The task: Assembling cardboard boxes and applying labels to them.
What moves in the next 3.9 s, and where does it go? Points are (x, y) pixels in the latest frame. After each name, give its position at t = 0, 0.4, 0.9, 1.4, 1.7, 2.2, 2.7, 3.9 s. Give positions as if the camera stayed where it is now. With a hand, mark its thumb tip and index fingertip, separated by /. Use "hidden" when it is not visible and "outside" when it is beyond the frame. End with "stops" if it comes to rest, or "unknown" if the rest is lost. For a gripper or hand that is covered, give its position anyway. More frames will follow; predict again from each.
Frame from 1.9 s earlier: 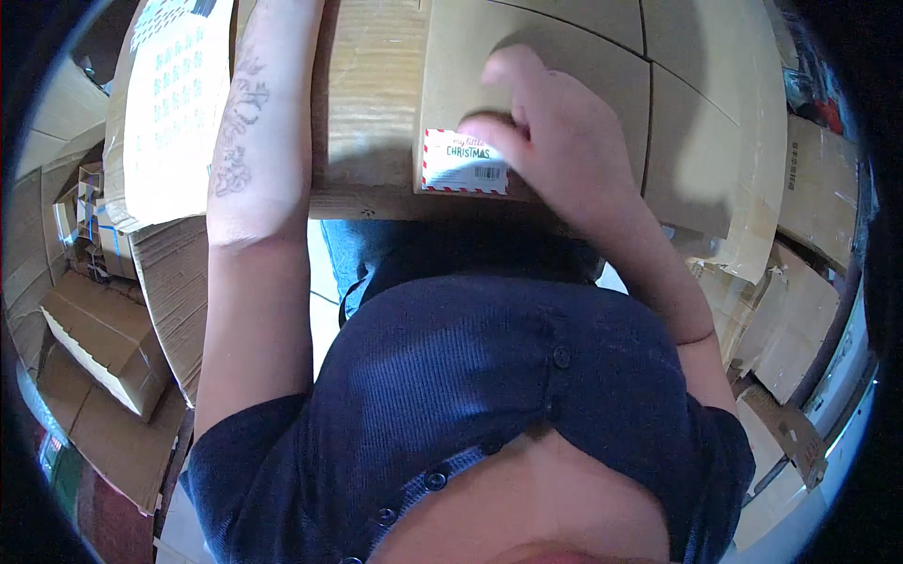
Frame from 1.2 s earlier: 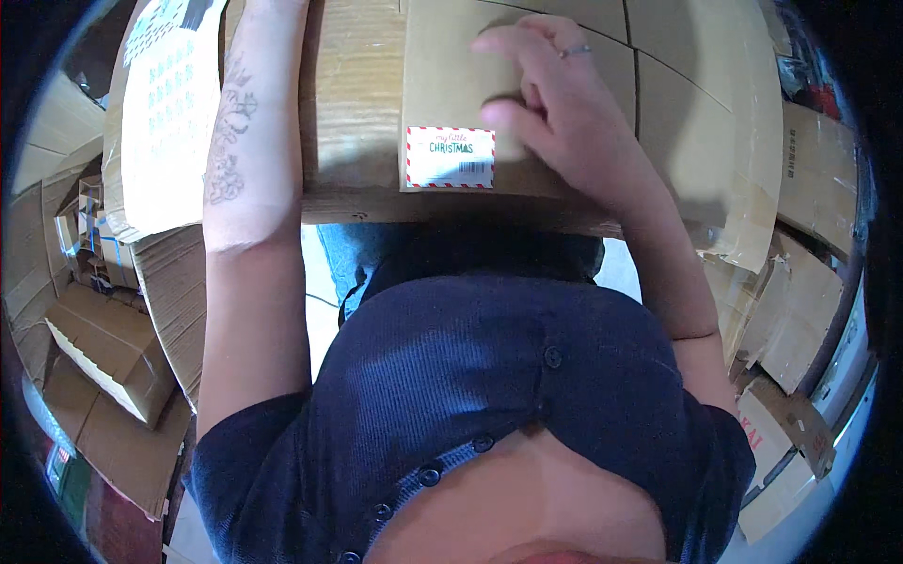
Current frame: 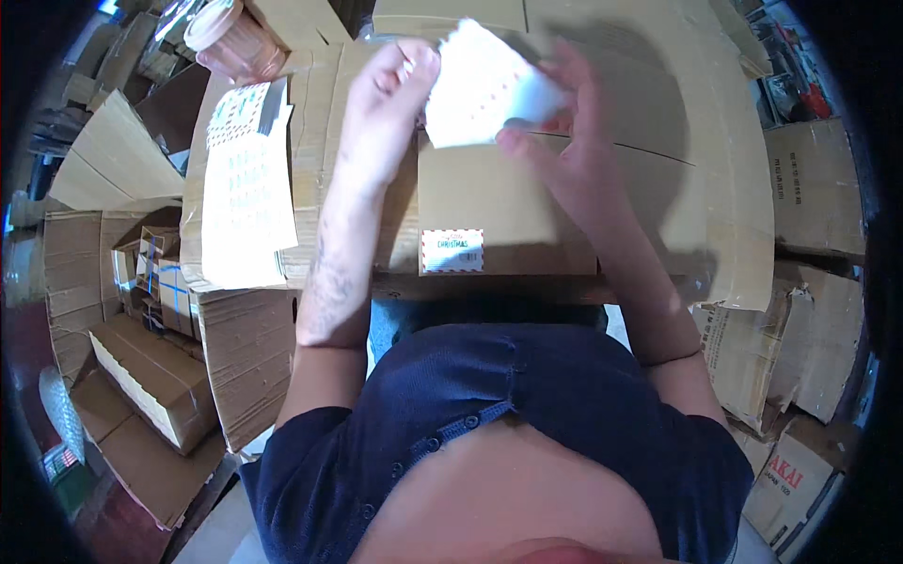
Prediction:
striped Christmas label backing strip: (468, 92) (442, 123) (434, 173) (409, 170) (454, 136) (496, 149) (506, 143) (559, 172)
torn piece of backing paper: (536, 99) (614, 291) hidden hidden hidden hidden hidden hidden
left hand: (426, 60)/(434, 66) (438, 134)/(415, 93) (409, 189)/(400, 143) (382, 175)/(387, 147) (422, 123)/(436, 112) (490, 141)/(495, 130) (495, 114)/(492, 81) (516, 133)/(529, 123)
right hand: (502, 132)/(536, 67) (632, 294)/(624, 281) (576, 262)/(570, 251) (632, 251)/(623, 254) (669, 276)/(657, 280) (713, 337)/(705, 332) (551, 148)/(541, 118) (582, 154)/(569, 125)

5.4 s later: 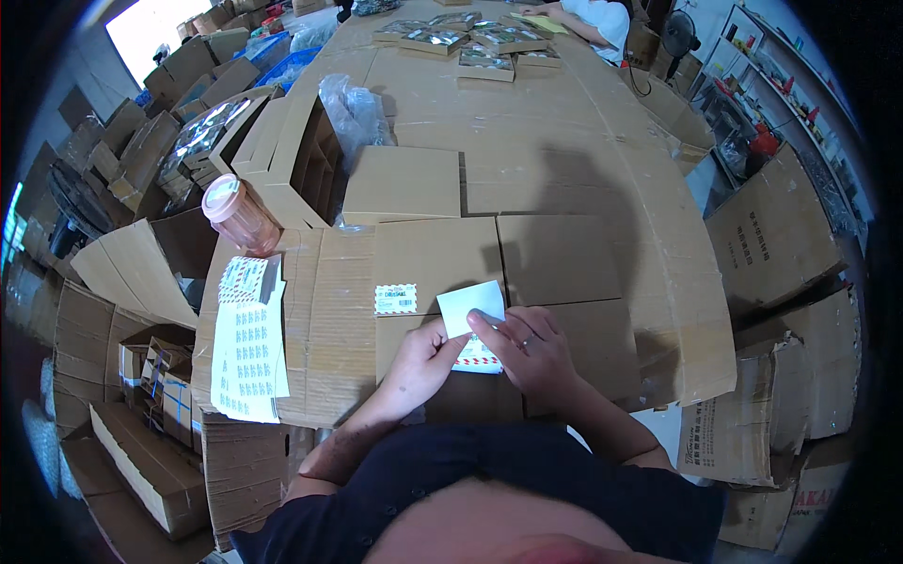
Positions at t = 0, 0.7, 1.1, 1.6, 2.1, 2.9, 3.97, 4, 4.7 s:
striped Christmas label backing strip: (477, 355) (468, 357) (462, 357) (458, 357) (418, 290) (383, 256) stops
striped Christmas label: (471, 307) (469, 302) (462, 307) (443, 306) (497, 262) (532, 216) (527, 218) stops
striped Christmas label: hidden hidden hidden hidden (442, 305) (532, 289) stops
left hand: (467, 335)/(475, 334) (466, 338)/(460, 329) (454, 328)/(448, 320) (453, 324)/(455, 309) (401, 274)/(407, 276) (351, 249)/(361, 252) stops
right hand: (496, 342)/(476, 315) (486, 346)/(466, 318) (482, 350)/(466, 318) (468, 344)/(445, 319) (493, 303)/(497, 264) (539, 281)/(542, 221) (538, 277)/(535, 223) stops

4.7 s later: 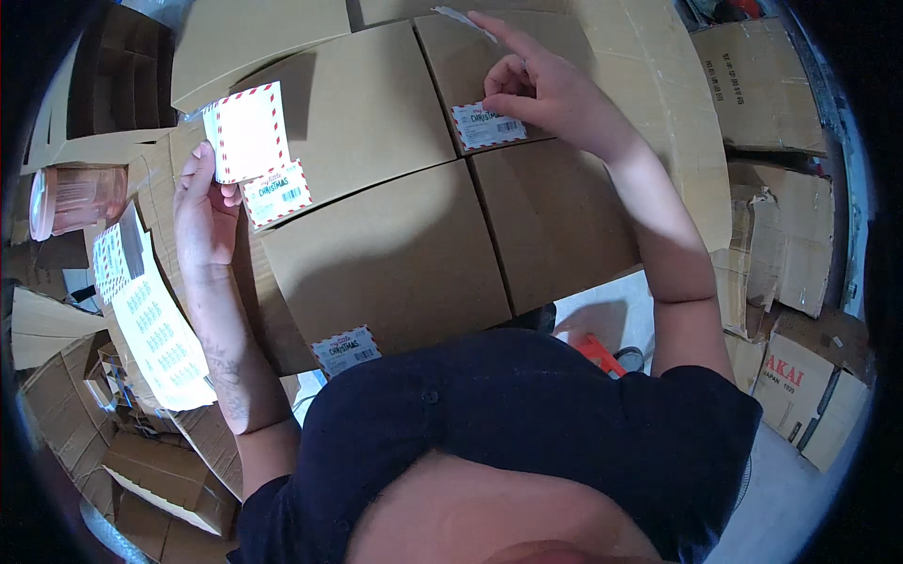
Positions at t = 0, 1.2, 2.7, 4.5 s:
striped Christmas label backing strip: (247, 134) (252, 130) (236, 119) hidden
striped Christmas label: (464, 23) (498, 2) (537, 281) (541, 255)
left hand: (202, 149)/(216, 145) (206, 146)/(220, 143) (196, 144)/(210, 140) (396, 288)/(396, 271)
right hand: (490, 105)/(475, 21) (502, 90)/(509, 19) (540, 282)/(544, 265) (560, 263)/(566, 207)

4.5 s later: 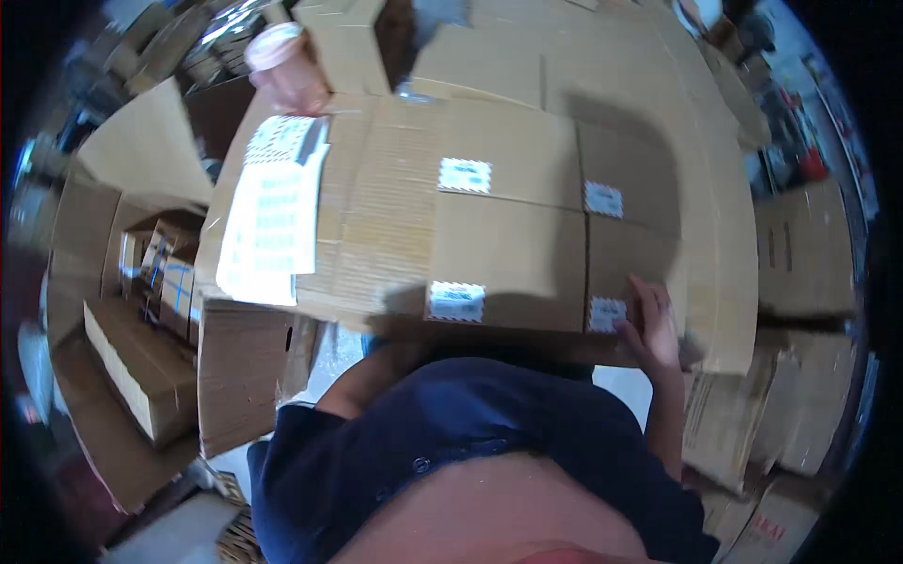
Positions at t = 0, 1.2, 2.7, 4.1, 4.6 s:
sheet of small white labels: (279, 219) (295, 219) (305, 227) stops
left hand: (480, 308)/(483, 297) (265, 284)/(253, 275) (239, 242)/(236, 227) (240, 247)/(237, 235) (233, 250)/(232, 236)
right hand: (619, 326)/(635, 281) (327, 245)/(282, 232) (257, 245)/(250, 240) (259, 241)/(251, 237) (262, 237)/(249, 238)

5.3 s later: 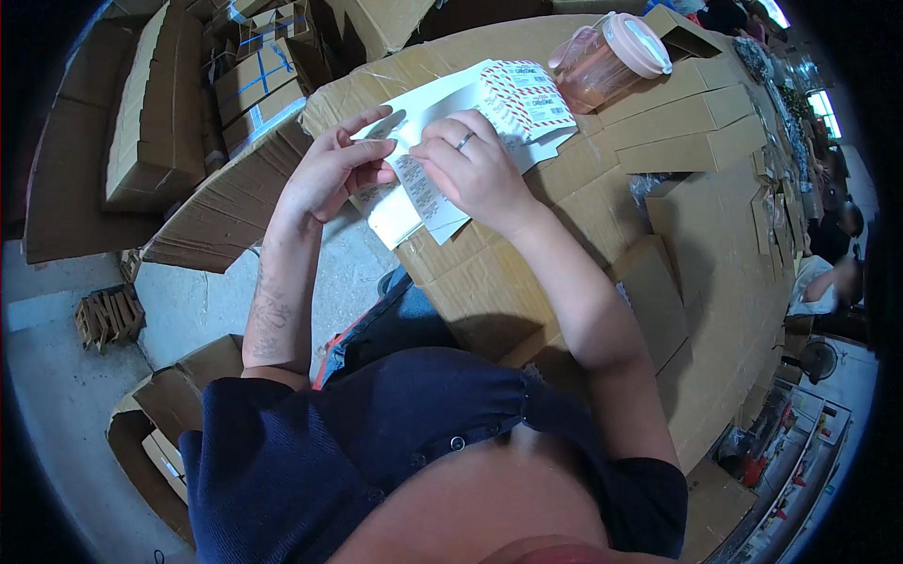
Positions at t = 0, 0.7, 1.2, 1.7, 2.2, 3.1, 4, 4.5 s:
small white text label: (404, 148) (413, 141) hidden hidden hidden (447, 68) (481, 38) hidden
left hand: (387, 142)/(389, 114) (383, 143)/(396, 127) (404, 121)/(410, 110) (403, 120)/(409, 105) (403, 125)/(413, 115) (420, 108)/(429, 95) (431, 109)/(444, 99) (445, 97)/(456, 91)
right hand: (424, 162)/(425, 155) (425, 144)/(422, 133) (426, 148)/(421, 95) (430, 146)/(424, 102) (461, 123)/(470, 63) (458, 124)/(455, 68) (461, 117)/(475, 51) (472, 118)/(449, 62)

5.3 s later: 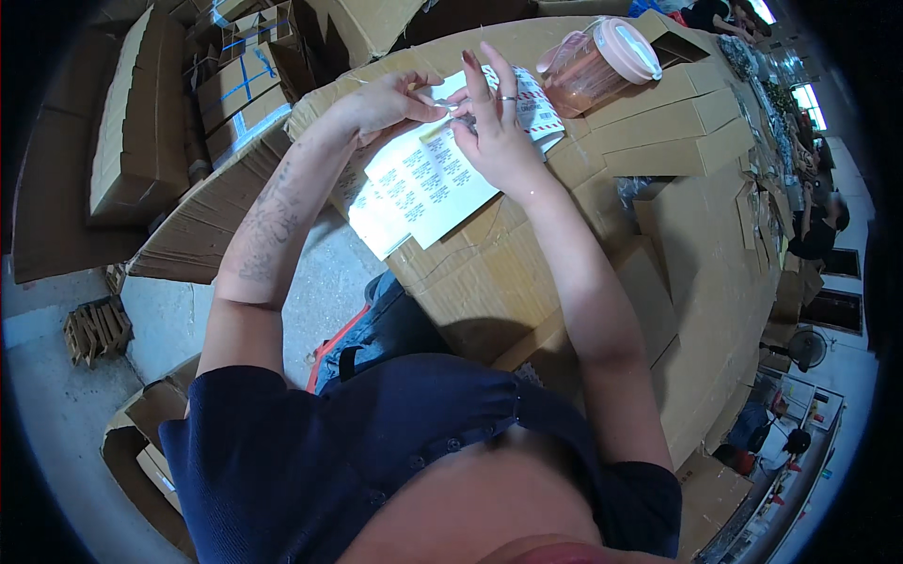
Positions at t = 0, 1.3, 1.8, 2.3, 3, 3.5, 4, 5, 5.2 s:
sheet of small white labels: (437, 172) (435, 164) (434, 163) (431, 160) (431, 156) (440, 147) (428, 160) (425, 167) (424, 168)
small white text label: hidden hidden hidden hidden hidden (526, 39) (486, 32) (501, 31) (497, 36)
small white text label: hidden hidden hidden hidden hidden (468, 116) (460, 121) (451, 117) (449, 120)
right hand: (457, 122)/(460, 57) (464, 124)/(449, 80) (461, 126)/(453, 74) (453, 122)/(457, 49) (458, 117)/(458, 62) (487, 110)/(518, 54) (476, 116)/(496, 45) (455, 116)/(500, 45) (455, 120)/(498, 50)

